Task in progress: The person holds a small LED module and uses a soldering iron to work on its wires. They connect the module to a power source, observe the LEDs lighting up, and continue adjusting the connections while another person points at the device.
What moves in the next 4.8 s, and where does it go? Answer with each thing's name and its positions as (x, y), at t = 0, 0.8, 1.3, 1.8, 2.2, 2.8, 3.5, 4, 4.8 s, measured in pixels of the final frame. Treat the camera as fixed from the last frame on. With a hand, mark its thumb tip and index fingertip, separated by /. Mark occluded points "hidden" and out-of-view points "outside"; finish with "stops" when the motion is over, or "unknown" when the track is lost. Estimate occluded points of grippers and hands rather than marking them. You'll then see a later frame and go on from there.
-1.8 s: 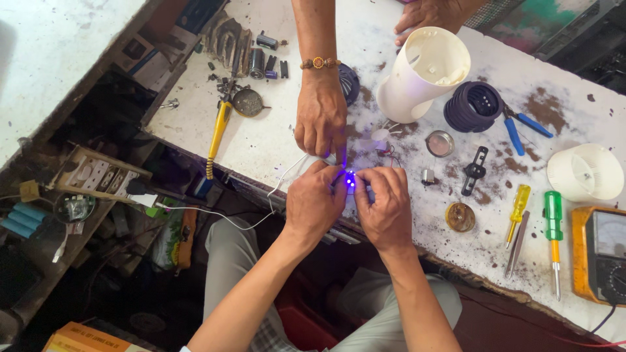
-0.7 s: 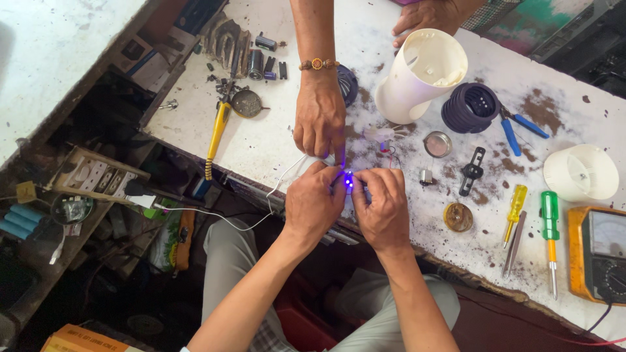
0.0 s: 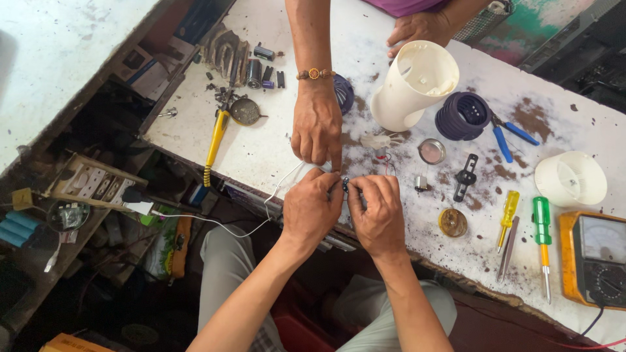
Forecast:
left hand: (341, 184)/(340, 177) (343, 184)/(340, 181) (344, 194)/(340, 189) (341, 198)/(339, 191) (342, 196)/(341, 189) (338, 193)/(334, 186) (339, 183)/(336, 179) stops
right hand: (350, 187)/(354, 181) (371, 192)/(368, 180) (355, 196)/(360, 188) (356, 198)/(358, 195) (357, 196)/(358, 194) (354, 197)/(355, 191) (377, 181)/(385, 164) (379, 179)/(380, 179) (360, 185)/(365, 184)

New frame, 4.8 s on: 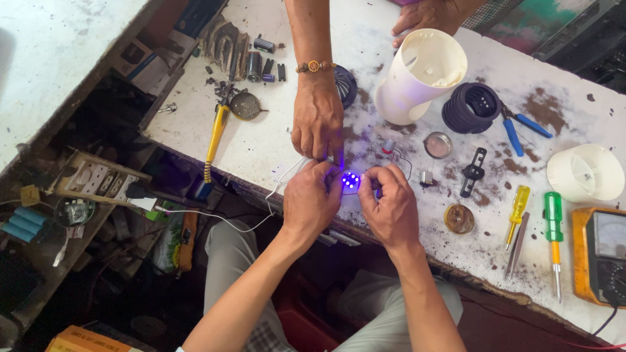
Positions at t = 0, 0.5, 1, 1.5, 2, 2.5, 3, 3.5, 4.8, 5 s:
left hand: (343, 177)/(337, 171) (342, 177)/(337, 171) (340, 177)/(335, 172) (341, 177)/(335, 172) (340, 175)/(336, 173) (340, 176)/(336, 174) (340, 178)/(334, 175) (337, 181)/(333, 178) (147, 218)/(151, 223) (129, 222)/(143, 208)
right hand: (363, 179)/(368, 178) (357, 181)/(361, 178) (352, 183)/(356, 178) (352, 183)/(357, 177) (350, 184)/(354, 179) (350, 185)/(354, 181) (350, 187)/(355, 181) (364, 183)/(366, 180) (419, 182)/(422, 174) (431, 199)/(435, 186)

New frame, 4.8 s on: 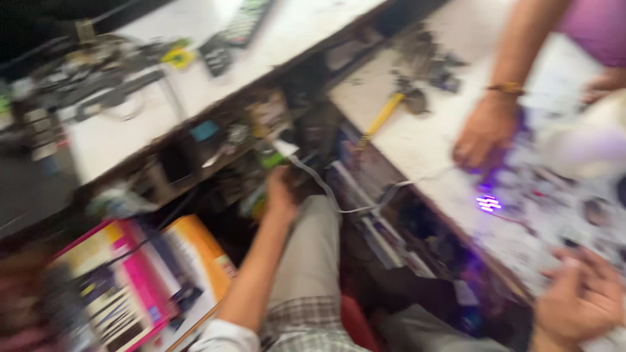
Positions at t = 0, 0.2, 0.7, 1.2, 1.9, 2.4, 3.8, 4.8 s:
small fan motor with red and black wires: (540, 208) (539, 207) (549, 213) (533, 216) (547, 209) (551, 205) (564, 205) (562, 207)
left hand: (283, 169)/(285, 174) (271, 165)/(283, 160) (282, 155)/(257, 155) (326, 180)/(288, 150) (324, 181)/(288, 149) (314, 179)/(270, 151) (458, 238)/(465, 215) (464, 224)/(465, 194)
right hand: (568, 259)/(575, 253) (576, 282)/(587, 272) (575, 292)/(589, 281) (560, 284)/(570, 275) (568, 279)/(582, 270) (573, 276)/(581, 266) (583, 277)/(597, 269) (581, 281)/(597, 270)

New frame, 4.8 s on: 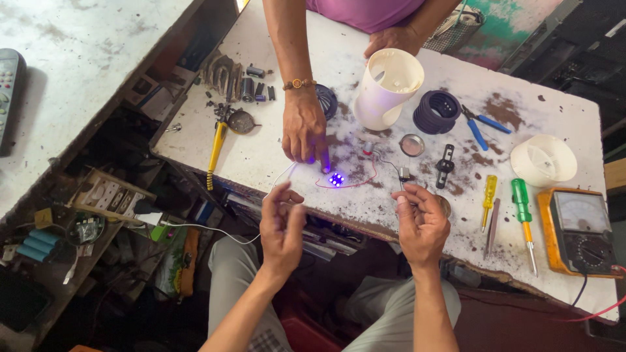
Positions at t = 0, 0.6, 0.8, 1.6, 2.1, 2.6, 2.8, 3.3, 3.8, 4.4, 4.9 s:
small fan motor with red and black wires: (368, 150) (371, 151) (371, 151) (367, 155) (372, 170) (378, 179) (378, 181) stops
left hand: (302, 208)/(288, 183) (360, 219)/(357, 185) (378, 214)/(374, 180) (364, 221)/(366, 215) (349, 227)/(352, 223) (336, 202)/(336, 190) (336, 198)/(337, 187) (335, 202)/(337, 191) (337, 204)/(336, 200) (341, 213)/(338, 205) (334, 223)/(334, 220)
right hand: (401, 200)/(407, 186) (386, 197)/(391, 182) (387, 200)/(390, 190) (363, 188)/(361, 176) (370, 176)/(381, 159) (375, 185)/(376, 166) (374, 187)/(378, 171) (348, 201)/(349, 191) (357, 204)/(360, 193) (370, 215)/(375, 208) (345, 241)/(344, 218)

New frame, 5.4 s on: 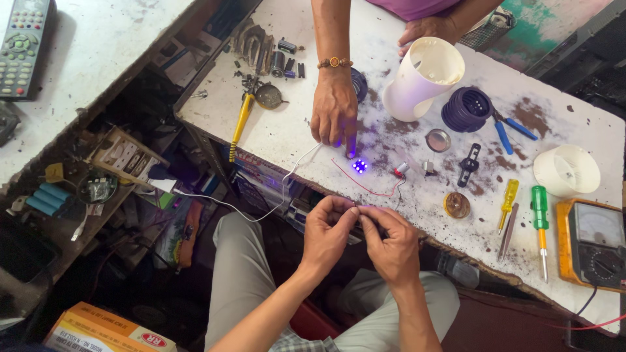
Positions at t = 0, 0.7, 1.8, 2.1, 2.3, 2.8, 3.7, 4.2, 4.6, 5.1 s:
yellow soldering iron: (246, 104) (246, 104) (245, 106) (299, 179) (368, 222) (459, 223) (419, 217) (413, 211) (409, 204) (408, 201)
white power cable: (283, 202) (283, 202) (283, 202) (283, 202) (283, 202) (321, 246) (314, 235) (321, 244) stops
left hand: (355, 209)/(354, 208) (354, 209)/(352, 207) (243, 135)/(235, 137) (300, 218)/(289, 221) (364, 265)/(352, 251) (353, 162)/(360, 158) (357, 156)/(355, 156) (353, 159)/(355, 155) (353, 158)/(347, 159) (349, 161)/(347, 159)
right hand: (363, 216)/(364, 206) (360, 215)/(361, 205) (386, 220)/(382, 220) (313, 225)/(317, 197) (352, 223)/(371, 216) (485, 235)/(463, 209) (414, 210)/(413, 203) (406, 202)/(405, 197) (404, 197)/(403, 190) (402, 194)/(399, 192)

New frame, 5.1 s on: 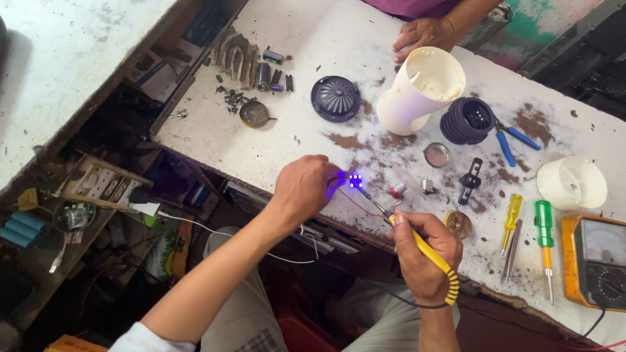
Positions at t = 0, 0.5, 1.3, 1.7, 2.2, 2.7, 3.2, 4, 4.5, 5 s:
small round LED board: (355, 180) (358, 180) (332, 174) (272, 155) (317, 182) (365, 212) (344, 213) (335, 217) (360, 209) (361, 209)
yellow soldering iron: (407, 230) (413, 229) (423, 217) (380, 270) (289, 289) (203, 119) (216, 120) stops
white power cable: (316, 260) (318, 262) (308, 265) (290, 277) (270, 278) (251, 249) (313, 258) (249, 250) (266, 235) (271, 239)
left hand: (343, 180)/(340, 177) (343, 182)/(340, 173) (313, 177)/(313, 175) (267, 161)/(266, 160) (377, 181)/(378, 179) (358, 211)/(359, 208) (332, 212)/(332, 212) (322, 215)/(322, 210) (342, 213)/(343, 209) (344, 201)/(346, 195)
right hand: (400, 219)/(397, 215) (403, 217)/(400, 215) (413, 228)/(428, 205) (387, 268)/(392, 250) (277, 273)/(266, 269) (220, 146)/(213, 114) (246, 295)/(238, 281) (345, 195)/(347, 190) (365, 200)/(366, 192) (370, 199)/(371, 191)

